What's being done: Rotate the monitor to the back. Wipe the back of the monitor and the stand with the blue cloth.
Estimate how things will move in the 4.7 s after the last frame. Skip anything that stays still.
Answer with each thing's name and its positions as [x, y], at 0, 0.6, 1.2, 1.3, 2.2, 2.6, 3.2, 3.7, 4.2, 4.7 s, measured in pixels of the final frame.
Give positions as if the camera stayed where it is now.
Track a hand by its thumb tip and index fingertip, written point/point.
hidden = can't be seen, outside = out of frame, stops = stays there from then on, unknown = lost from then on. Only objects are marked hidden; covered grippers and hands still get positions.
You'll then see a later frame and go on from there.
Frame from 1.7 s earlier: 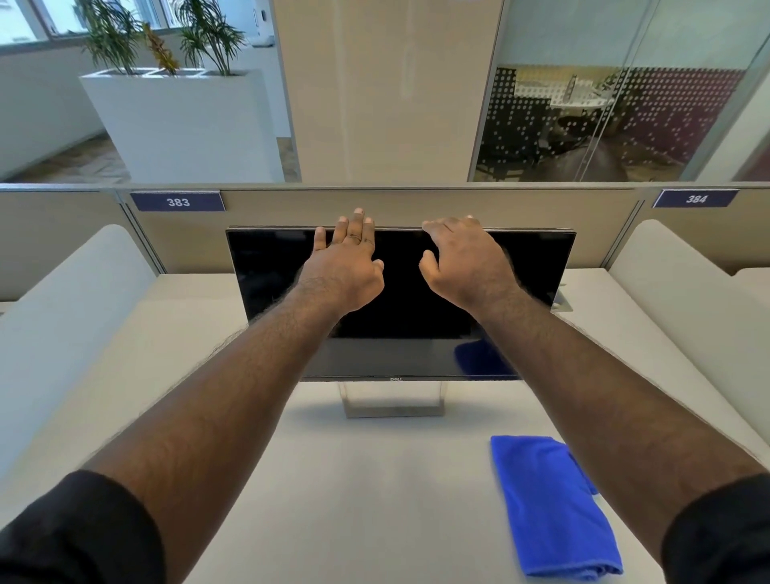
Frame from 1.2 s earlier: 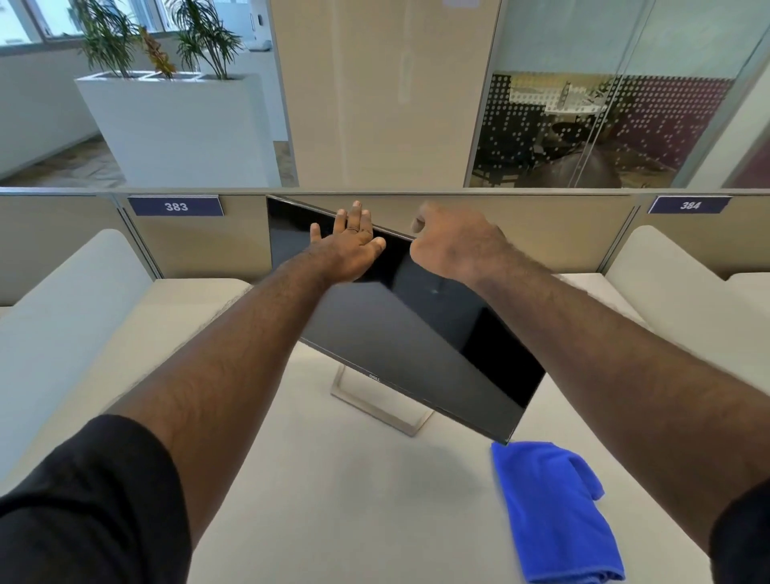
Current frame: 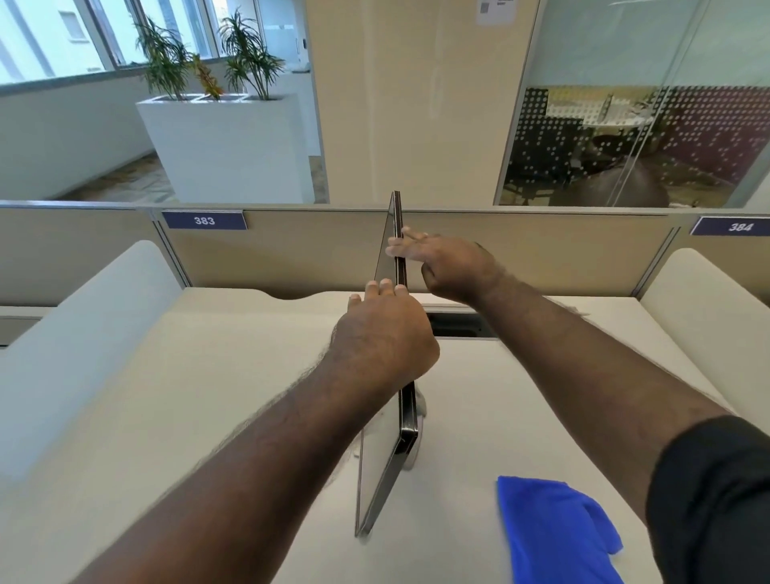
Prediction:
black Dell monitor with silver stand: [390, 355] [362, 332] [358, 314] [358, 315] [345, 314] [353, 312] [352, 308] [345, 305] [353, 306] [358, 308]
blue cloth: [557, 533] [557, 533] [557, 533] [557, 533] [551, 549] [554, 532] [244, 216] [255, 255] [277, 251] [378, 245]
left hand: [408, 331]/[397, 278] [325, 297]/[356, 259] [276, 257]/[322, 238] [278, 258]/[321, 237] [237, 295]/[229, 247] [236, 299]/[226, 251] [227, 298]/[215, 248] [209, 303]/[197, 257] [230, 298]/[219, 255] [264, 289]/[254, 246]
right hand: [434, 260]/[389, 245] [414, 256]/[394, 240] [389, 252]/[389, 253] [389, 258]/[386, 243] [522, 547]/[561, 527] [553, 535]/[566, 505] [363, 243]/[372, 187] [281, 277]/[293, 247] [296, 278]/[296, 247] [379, 260]/[385, 231]

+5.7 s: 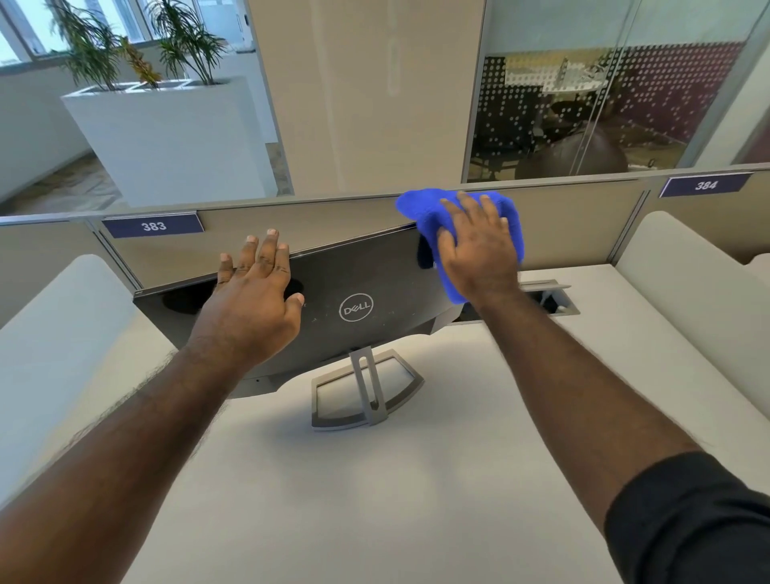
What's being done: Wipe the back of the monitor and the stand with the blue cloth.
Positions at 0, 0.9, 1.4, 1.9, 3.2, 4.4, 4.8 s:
black Dell monitor with silver stand: [344, 313] [341, 312] [329, 309] [324, 311] [315, 313] [328, 312] [334, 311]
blue cloth: [467, 234] [392, 248] [319, 260] [245, 277] [276, 349] [356, 285] [398, 283]
left hand: [296, 285]/[279, 234] [220, 310]/[208, 263] [161, 326]/[148, 272] [145, 338]/[134, 279] [147, 330]/[146, 273] [214, 317]/[206, 265] [228, 314]/[218, 260]
right hand: [447, 232]/[450, 205] [377, 260]/[377, 224] [290, 297]/[291, 254] [221, 340]/[213, 295] [263, 391]/[253, 357] [325, 321]/[335, 280] [368, 310]/[375, 269]

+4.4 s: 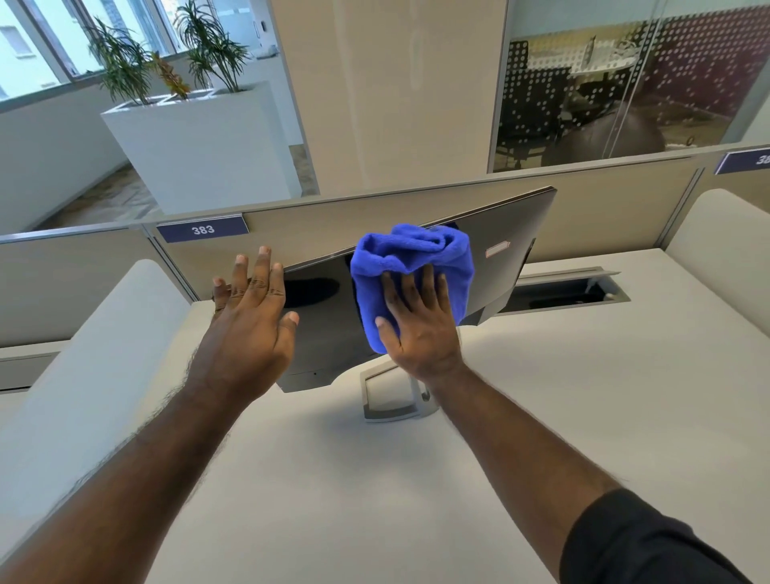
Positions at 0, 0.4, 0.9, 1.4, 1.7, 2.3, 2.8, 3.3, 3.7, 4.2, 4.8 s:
black Dell monitor with silver stand: [392, 303] [398, 302] [400, 300] [406, 297] [407, 298] [408, 297] [407, 298] [400, 301] [397, 302] [394, 301] [382, 301]
blue cloth: [413, 277] [455, 273] [470, 290] [479, 310] [487, 293] [523, 260] [507, 250] [453, 266] [417, 310] [383, 298] [324, 357]
left hand: [289, 310]/[276, 261] [301, 307]/[287, 257] [308, 304]/[293, 253] [339, 295]/[325, 243] [346, 293]/[332, 242] [346, 292]/[333, 240] [347, 292]/[334, 240] [302, 305]/[289, 253] [280, 310]/[268, 258] [249, 319]/[243, 265] [218, 323]/[217, 275]
right hand: [384, 313]/[392, 272] [425, 301]/[431, 260] [437, 309]/[454, 267] [456, 328]/[473, 292] [452, 311]/[470, 273] [508, 256]/[535, 225] [469, 263]/[490, 223] [401, 299]/[414, 255] [400, 330]/[406, 292] [351, 332]/[348, 287] [298, 390]/[275, 358]

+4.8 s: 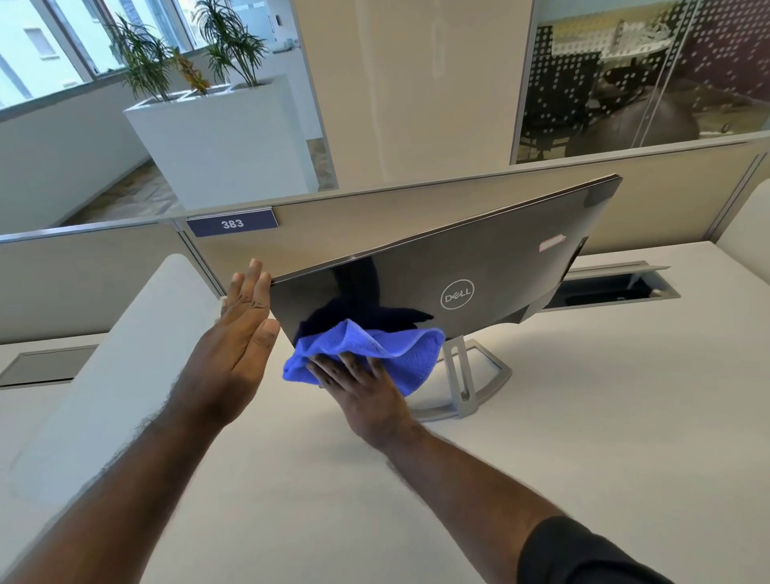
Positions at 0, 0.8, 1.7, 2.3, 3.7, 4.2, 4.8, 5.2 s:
blue cloth: [365, 355] [392, 369] [502, 323] [543, 291] [524, 241] [403, 269] [353, 287] [532, 235]
left hand: [269, 320]/[265, 270] [298, 312]/[288, 262] [363, 302]/[342, 248] [383, 295]/[365, 241] [326, 308]/[309, 256] [277, 326]/[253, 273] [278, 340]/[280, 295] [288, 316]/[270, 264]
right hand: [338, 389]/[316, 356] [379, 407]/[364, 367] [493, 317]/[525, 285] [558, 264]/[565, 258] [469, 244]/[488, 204] [364, 278]/[356, 241] [304, 297]/[298, 259] [493, 225]/[489, 198]

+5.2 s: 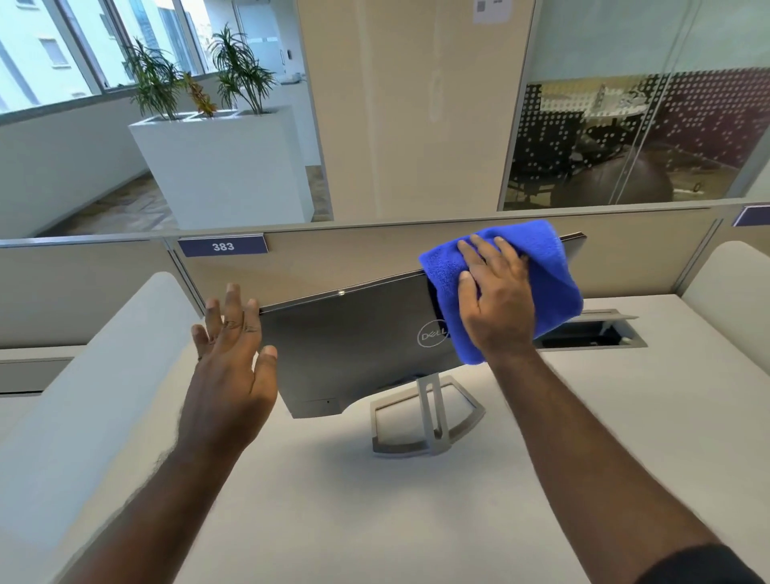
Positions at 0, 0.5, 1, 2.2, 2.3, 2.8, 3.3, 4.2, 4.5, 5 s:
blue cloth: [503, 284] [477, 291] [579, 264] [496, 433] [498, 429] [500, 426] [513, 419] [508, 434] [455, 424] [467, 462]
left hand: [266, 347]/[253, 296] [343, 329]/[328, 280] [354, 326]/[339, 274] [399, 476]/[384, 438] [399, 478]/[382, 439] [402, 477]/[382, 437] [402, 481]/[382, 437] [398, 483]/[382, 439] [398, 486]/[383, 439] [368, 486]/[355, 449]
right hand: [468, 272]/[466, 247] [434, 295]/[432, 253] [520, 275]/[562, 230] [462, 455]/[454, 417] [467, 455]/[460, 414] [474, 454]/[458, 412] [480, 432]/[473, 391] [470, 431]/[467, 409] [445, 419]/[433, 409] [445, 490]/[427, 445]

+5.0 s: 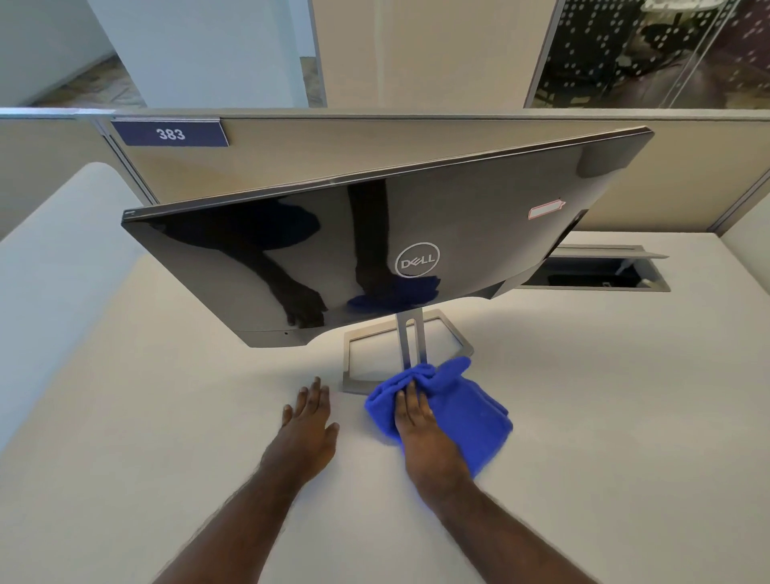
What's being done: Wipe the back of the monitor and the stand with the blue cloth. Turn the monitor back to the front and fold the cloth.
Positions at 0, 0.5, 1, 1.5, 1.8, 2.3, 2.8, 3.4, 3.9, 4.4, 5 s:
black Dell monitor with silver stand: [399, 249] [399, 249] [399, 249] [399, 249] [399, 249] [399, 249] [397, 261] [378, 275] [395, 297] [391, 297] [401, 305]
blue cloth: [443, 412] [370, 379] [391, 408] [574, 518] [654, 547] outside stops
left hand: [334, 422]/[322, 382] [304, 422]/[293, 386] [308, 406]/[307, 365] [364, 416]/[357, 376] [390, 407]/[391, 370] [383, 213]/[355, 107] [371, 211]/[345, 130] [397, 196]/[361, 209] [421, 189]/[416, 188] [337, 169]/[437, 118] [355, 162]/[444, 132]
right hand: [417, 432]/[402, 386] [343, 381]/[341, 338] [355, 432]/[348, 385] [521, 515]/[532, 494] [583, 501]/[594, 480] [472, 241]/[505, 153] [425, 202]/[436, 133] [425, 152]/[411, 142] [404, 98]/[388, 110] [281, 321]/[346, 219] [320, 299]/[397, 216]

